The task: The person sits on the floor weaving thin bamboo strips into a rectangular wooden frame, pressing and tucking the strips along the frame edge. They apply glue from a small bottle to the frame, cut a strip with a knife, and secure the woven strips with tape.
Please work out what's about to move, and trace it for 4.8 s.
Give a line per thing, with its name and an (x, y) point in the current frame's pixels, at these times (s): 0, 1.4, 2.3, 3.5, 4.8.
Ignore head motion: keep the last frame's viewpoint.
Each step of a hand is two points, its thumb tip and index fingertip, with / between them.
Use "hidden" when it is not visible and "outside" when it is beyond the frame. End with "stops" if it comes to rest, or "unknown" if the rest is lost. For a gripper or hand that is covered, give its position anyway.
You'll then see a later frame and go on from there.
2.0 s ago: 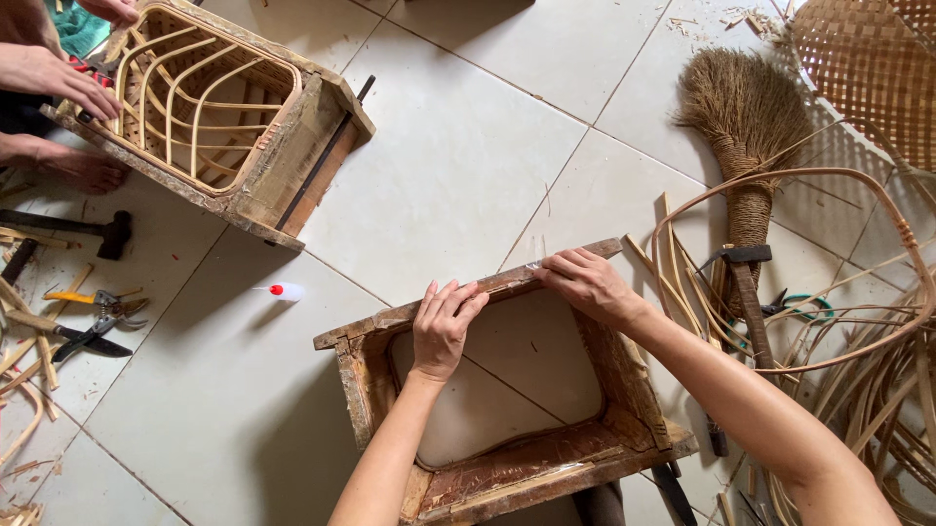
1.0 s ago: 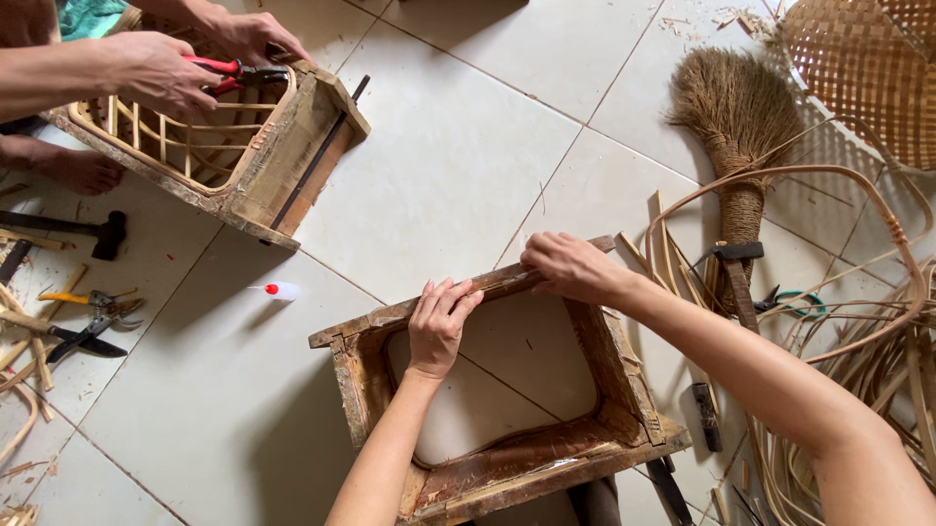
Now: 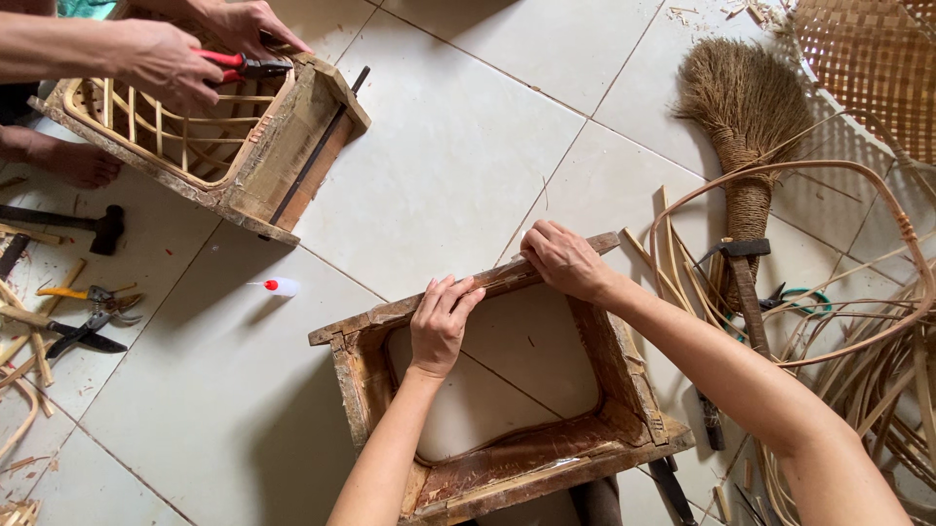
clear tape piece: (518, 260) (418, 284) (399, 309) (439, 337) (468, 392)
short flat bamboo strip: hidden (435, 300) (419, 315) (424, 312) (499, 311)
left hand: (464, 300)/(478, 288) (411, 294)/(409, 275) (382, 313)/(382, 311) (432, 354)/(435, 342) (445, 408)/(447, 397)
right hand: (526, 253)/(530, 249) (429, 271)/(429, 264) (413, 308)/(413, 296) (449, 377)/(448, 367) (506, 326)/(502, 324)

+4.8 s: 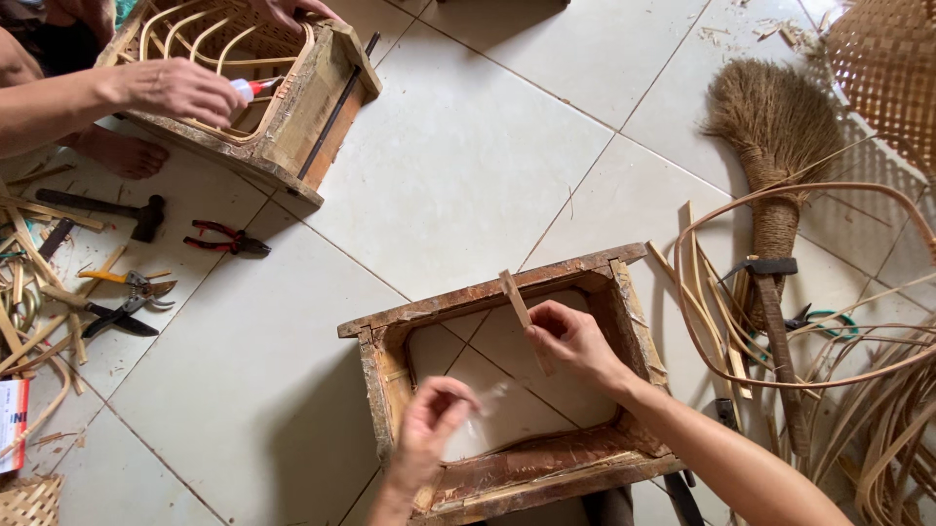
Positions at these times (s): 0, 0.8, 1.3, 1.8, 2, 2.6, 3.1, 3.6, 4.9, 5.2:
clear tape piece: (490, 394) (380, 294) (409, 320) (401, 305) (403, 306) (410, 309) (410, 324) (418, 316) (428, 319) (425, 313)
short flat bamboo strip: (524, 317) (500, 370) (518, 376) stops
left hand: (467, 409)/(469, 399) (406, 320)/(406, 307) (419, 334)/(419, 331) (405, 313)/(392, 299) (407, 318)/(402, 301) (404, 317)/(409, 305) (417, 334)/(405, 323) (411, 314)/(408, 313) (420, 318)/(419, 311) (413, 306)/(411, 303)
right hand: (530, 332)/(526, 330) (523, 383)/(526, 376) (540, 382)/(523, 371) (537, 388)/(525, 380) (534, 391)/(527, 385) (533, 404)/(529, 398) (531, 409)/(530, 404) (532, 410)/(534, 409) stops

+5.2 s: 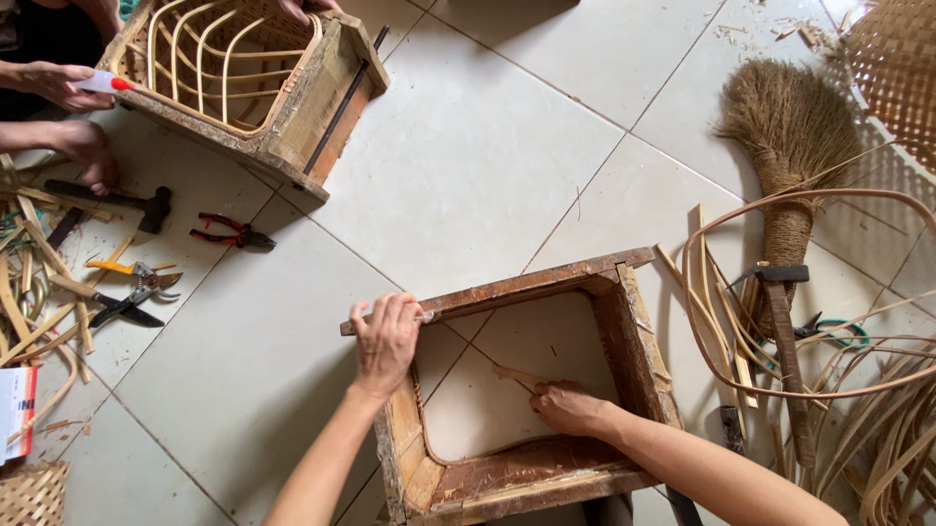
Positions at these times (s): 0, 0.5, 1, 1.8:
clear tape piece: (427, 314) (428, 311) (424, 308) (490, 350)
left hand: (415, 306)/(414, 303) (429, 326)/(421, 302) (422, 312)/(417, 305) (473, 343)/(470, 340)
right hand: (538, 414)/(539, 410) (537, 413)/(538, 409) (538, 413)/(538, 409) (501, 396)/(494, 352)

